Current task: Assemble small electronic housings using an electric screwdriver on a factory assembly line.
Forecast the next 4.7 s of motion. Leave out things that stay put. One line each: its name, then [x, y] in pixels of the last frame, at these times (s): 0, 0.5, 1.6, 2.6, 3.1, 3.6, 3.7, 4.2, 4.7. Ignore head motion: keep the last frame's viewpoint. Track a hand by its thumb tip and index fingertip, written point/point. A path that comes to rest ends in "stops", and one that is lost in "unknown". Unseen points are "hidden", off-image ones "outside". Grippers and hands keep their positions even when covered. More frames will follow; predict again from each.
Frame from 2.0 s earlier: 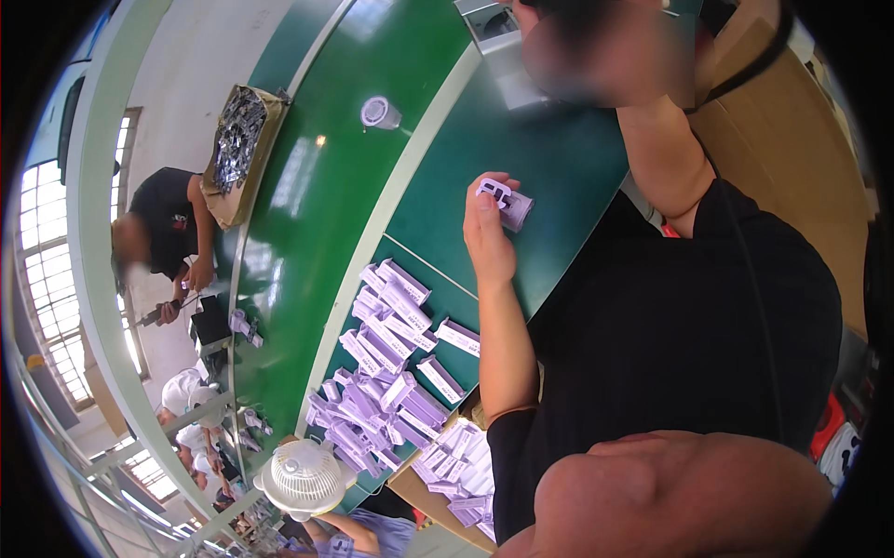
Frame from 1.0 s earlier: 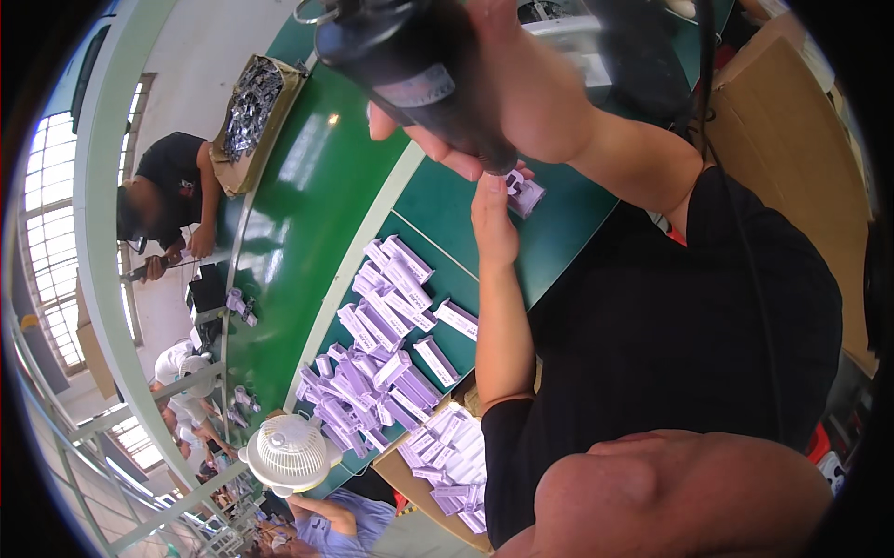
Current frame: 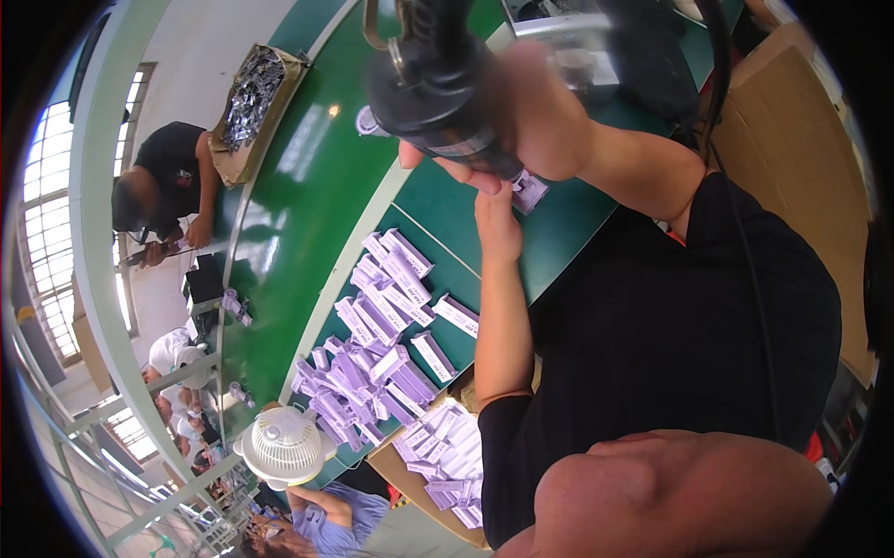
black electric screwdriver: [440, 98] [744, 31] [670, 50] [670, 50] [670, 50] [670, 50] [670, 50] [670, 50] hidden
assembled purple housing with handle: [527, 191] [507, 165] [341, 110] stops
round purple housing with wires: [369, 121] [369, 121] [369, 121] [486, 193] [489, 193] [498, 182] [497, 184] [516, 182] [527, 174]
long purple handle shell: [408, 252] [408, 252] [408, 252] [408, 252] [438, 236] [455, 253] [454, 249] [473, 220] [497, 195]
left hand: [497, 176]/[509, 155] [479, 133]/[486, 137] [361, 214]/[353, 207] [428, 262]/[411, 238] [440, 268]/[429, 241] [434, 289]/[425, 261] [435, 284]/[425, 256] [456, 250]/[443, 223] [479, 211]/[475, 188]

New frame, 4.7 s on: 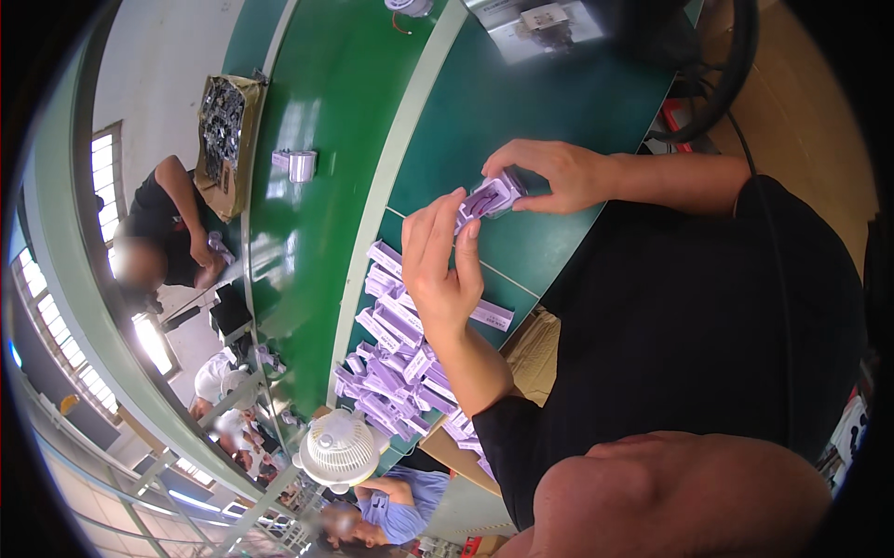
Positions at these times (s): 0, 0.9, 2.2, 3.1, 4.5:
black electric screwdriver: hidden hidden outside [309, 230] [327, 156]
long purple handle shell: [482, 202] [487, 196] [482, 156] [484, 159] [484, 168]
left hand: [468, 218]/[459, 195] [475, 209]/[467, 186] [461, 155]/[484, 125] [462, 155]/[482, 125] [458, 164]/[471, 133]

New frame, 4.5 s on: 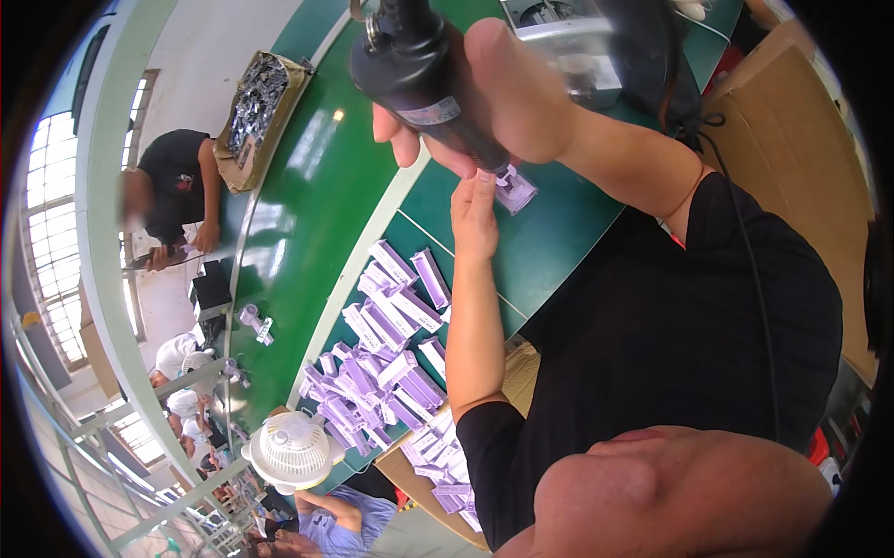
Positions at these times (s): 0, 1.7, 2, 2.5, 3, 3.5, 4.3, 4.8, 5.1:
black electric screwdriver: [419, 84] [675, 51] [675, 51] [675, 51] [675, 51] hidden hidden hidden hidden
round purple housing with wires: [517, 194] [379, 104] stops
long purple handle shell: [506, 177] [360, 88] stops
round purple housing with wires: [467, 33] [467, 33] [374, 162] [513, 199] [520, 188] [522, 188] [539, 184] [546, 183] [549, 175]
long purple handle shell: [430, 278] [430, 278] [429, 283] [450, 263] [486, 260] [489, 235] [531, 176] [537, 172] [535, 162]
left hand: [483, 170]/[498, 150] [436, 284]/[417, 282] [452, 296]/[433, 298] [448, 291]/[428, 280] [476, 295]/[459, 281] [474, 272]/[455, 256] [504, 216]/[500, 186] [502, 213]/[502, 180] [504, 195]/[505, 163]
right hand: [452, 13]/[398, 141] [386, 168]/[369, 141] [386, 169]/[367, 148] [541, 206]/[521, 183] [523, 214]/[517, 206] [523, 217]/[516, 208] [536, 213]/[511, 178] [537, 214]/[512, 177] [540, 205]/[520, 168]

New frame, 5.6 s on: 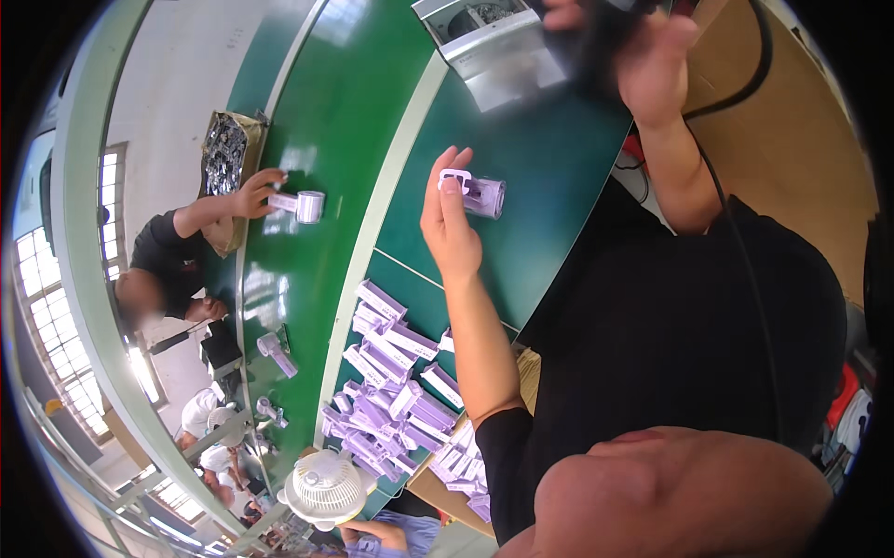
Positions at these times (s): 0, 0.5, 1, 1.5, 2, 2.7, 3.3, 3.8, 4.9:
black electric screwdriver: [608, 31] [595, 26] [486, 37] [380, 121] [324, 137] [345, 146] [347, 128] [405, 46] [584, 6]
round purple housing with wires: [486, 198] [488, 207] [480, 211] [481, 214] [478, 214] [475, 214] [475, 211] [473, 216] [447, 201]
long purple handle shell: [460, 184] [472, 179] [463, 184] [464, 186] [461, 194] [463, 199] [461, 196] [450, 199] [400, 197]
left hand: [450, 177]/[446, 149] [451, 166]/[478, 147] [447, 167]/[472, 147] [444, 174]/[468, 152] [436, 181]/[465, 157] [438, 187]/[463, 165] [438, 186]/[463, 166] [434, 188]/[458, 163] [368, 192]/[385, 164]

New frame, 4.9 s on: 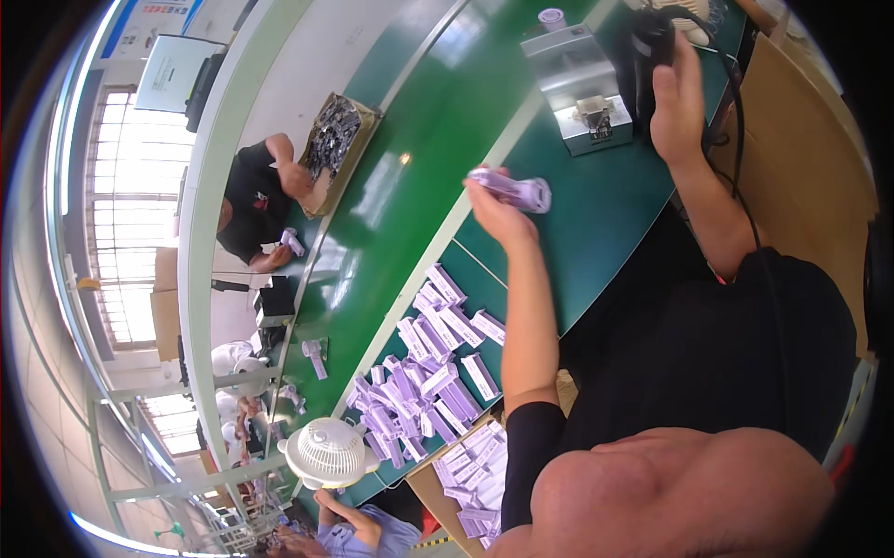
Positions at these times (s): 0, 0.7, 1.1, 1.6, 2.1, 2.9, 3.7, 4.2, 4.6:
round purple housing with wires: [532, 195] [419, 193] stops
long purple handle shell: [496, 183] [397, 201] [397, 201] [397, 201] [397, 201] [397, 201] [397, 201] [397, 201] hidden
round purple housing with wires: [552, 20] [552, 20] [552, 20] [552, 20] [552, 20] [552, 20] hidden hidden [535, 211]
long purple handle shell: [489, 328] [489, 328] [489, 328] [489, 328] [489, 328] [489, 328] [497, 250] [492, 255] [483, 257]
left hand: [470, 177]/[488, 161] [481, 168]/[471, 158] [532, 208]/[520, 196] [530, 213]/[513, 201] [531, 214]/[516, 201] [525, 334]/[498, 333] [448, 253]/[471, 237] [449, 247]/[474, 233] [452, 259]/[450, 244]
right hand: [675, 65]/[667, 37] [572, 194]/[570, 189] [528, 199]/[532, 194] [519, 203]/[522, 202] [520, 199]/[523, 198] [521, 208]/[525, 205] [480, 94]/[478, 79] [501, 75]/[507, 69] [547, 218]/[530, 192]

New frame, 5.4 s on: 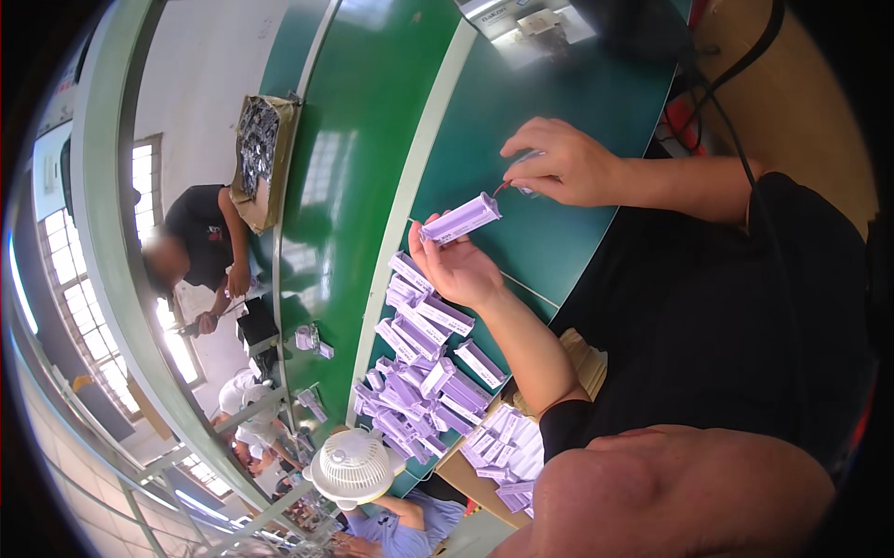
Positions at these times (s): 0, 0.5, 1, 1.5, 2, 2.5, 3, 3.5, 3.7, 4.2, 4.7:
black electric screwdriver: hidden hidden hidden hidden outside outside [529, 26] [379, 160] [345, 172] [328, 125] [332, 109]
round purple housing with wires: [528, 170] [542, 156] [577, 161] [576, 156] [551, 189] [543, 193] stops
long purple handle shell: [461, 220] [482, 210] [522, 186] [527, 157] [519, 168] stops
left hand: [423, 245]/[414, 224] [452, 237]/[429, 214] [503, 212]/[482, 185] [519, 163]/[513, 139] [486, 160]/[520, 139] stops
right hand: [527, 184]/[520, 178] [532, 189]/[524, 179] [556, 195]/[528, 160] [583, 141]/[582, 96] unknown

